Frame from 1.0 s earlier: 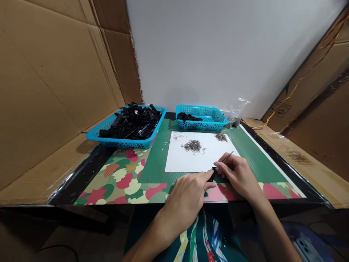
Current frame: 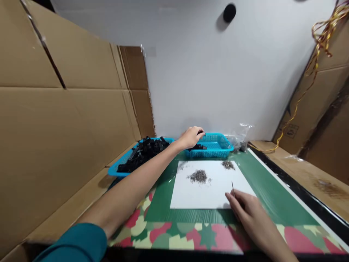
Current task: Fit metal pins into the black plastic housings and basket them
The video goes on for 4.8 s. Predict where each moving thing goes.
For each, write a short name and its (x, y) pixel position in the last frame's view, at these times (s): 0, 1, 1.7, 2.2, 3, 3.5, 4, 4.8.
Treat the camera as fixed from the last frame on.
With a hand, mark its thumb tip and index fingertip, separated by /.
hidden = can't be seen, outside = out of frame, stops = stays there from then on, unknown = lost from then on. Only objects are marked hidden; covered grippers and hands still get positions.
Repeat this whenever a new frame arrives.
black plastic housing: hidden hidden hidden hidden hidden hidden (187, 164) (200, 192)
thin metal rod tool: (233, 189) hidden (241, 152) hidden hidden hidden hidden hidden
left hand: (206, 132)/(205, 134) (206, 129)/(207, 137) (157, 151)/(157, 151) (164, 151)/(159, 153) (156, 145)/(154, 144) (159, 159)/(159, 152) (193, 153)/(194, 152) (215, 183)/(217, 189)

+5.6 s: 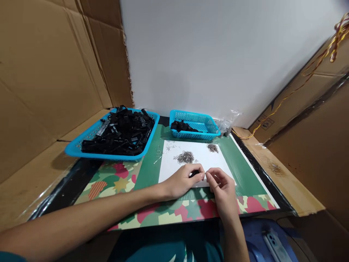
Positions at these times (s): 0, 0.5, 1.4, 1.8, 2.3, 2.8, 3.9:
black plastic housing: (195, 172) (197, 167) (205, 165) (204, 166) (204, 170) (206, 173) (211, 177)
thin metal rod tool: hidden hidden (216, 202) (213, 204) (217, 202) (218, 198) (225, 196)
left hand: (208, 174)/(203, 181) (200, 178)/(206, 166) (210, 181)/(205, 169) (207, 185)/(206, 169) (206, 188)/(205, 173) (204, 187)/(210, 178) (209, 187)/(208, 172)
right hand: (207, 172)/(206, 175) (212, 169)/(211, 173) (211, 178)/(209, 178) (208, 180)/(204, 181) (206, 181)/(203, 182) (208, 181)/(203, 184) (216, 180)/(209, 183)

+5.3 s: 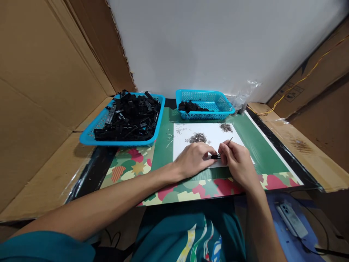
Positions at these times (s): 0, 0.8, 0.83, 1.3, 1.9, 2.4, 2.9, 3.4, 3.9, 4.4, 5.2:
black plastic housing: (214, 156) (213, 155) (212, 155) (204, 134) (201, 129) (204, 130) (205, 133) (202, 132) (203, 136) (203, 137) (206, 136)
left hand: (214, 160)/(217, 157) (215, 160)/(217, 161) (215, 159)/(217, 160) (204, 137)/(201, 136) (201, 137)/(204, 136) (200, 139)/(205, 138) (199, 143)/(206, 141) (201, 135)/(204, 130) (203, 136)/(207, 137) (203, 137)/(207, 139) (208, 146)/(213, 146)
right hand: (221, 144)/(221, 155) (219, 146)/(219, 157) (220, 145)/(220, 156) (229, 128)/(234, 146) (210, 142)/(211, 146) (219, 143)/(219, 144) (215, 139)/(216, 144) (225, 133)/(225, 136) (228, 136)/(224, 137) (229, 138)/(225, 138) (222, 136)/(223, 140)

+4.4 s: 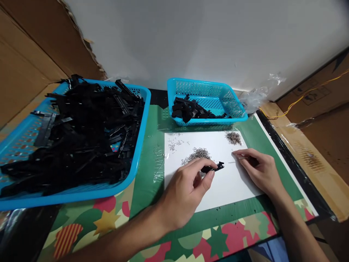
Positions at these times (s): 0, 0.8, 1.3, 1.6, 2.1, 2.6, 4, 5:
black plastic housing: (213, 167) (216, 164) (216, 163) (216, 162) (216, 166) (216, 169) (222, 185) (221, 185)
thin metal rod tool: hidden hidden hidden hidden hidden hidden (238, 177) (244, 171)
left hand: (215, 171)/(219, 170) (220, 183)/(227, 181) (218, 181)/(224, 178) (218, 179)/(223, 177) (219, 180)/(224, 176) (219, 182)/(218, 183) (225, 200)/(223, 195) (226, 200)/(226, 191)
right hand: (240, 157)/(234, 155) (233, 156)/(232, 158) (241, 154)/(238, 158) (233, 159)/(233, 159) (230, 173)/(228, 175) (220, 180)/(219, 181) (231, 181)/(234, 185) (246, 164)/(237, 161)

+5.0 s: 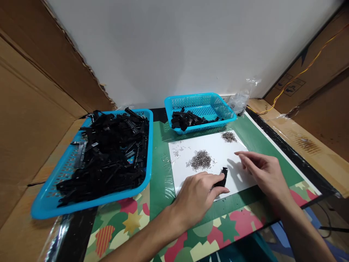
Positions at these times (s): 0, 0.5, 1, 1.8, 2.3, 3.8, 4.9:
black plastic housing: (222, 178) (223, 177) (225, 177) (217, 163) hidden hidden hidden
left hand: (228, 190)/(228, 183) (228, 189)/(229, 182) (225, 187)/(230, 184) (218, 178)/(219, 162) (195, 109)/(192, 112) (127, 143)/(133, 143) (198, 148)/(190, 149)
right hand: (240, 156)/(234, 156) (233, 157)/(235, 173) (232, 160)/(233, 171) (235, 160)/(238, 175) (226, 167)/(234, 179) (231, 172)/(231, 180) (218, 162)/(218, 164)

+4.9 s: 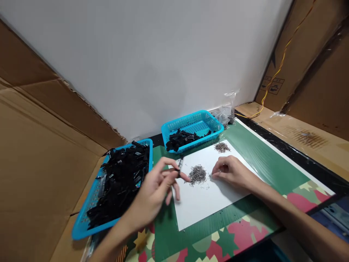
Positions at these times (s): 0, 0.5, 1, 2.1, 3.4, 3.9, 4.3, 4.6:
black plastic housing: (178, 170) (209, 179) (205, 183) (216, 188) (219, 190) (218, 190) stops
left hand: (179, 169)/(177, 170) (210, 186)/(210, 191) (206, 186)/(207, 197) (219, 198)/(219, 181) (223, 199)/(226, 188) (222, 197)/(225, 185) (220, 195)/(223, 182) (219, 194)/(222, 182)
right hand: (214, 175)/(214, 177) (213, 184)/(215, 188) (209, 182)/(208, 183) (226, 183)/(230, 188) (225, 184)/(230, 189) (223, 184)/(231, 189) (222, 182)/(230, 191) (221, 182)/(226, 185)

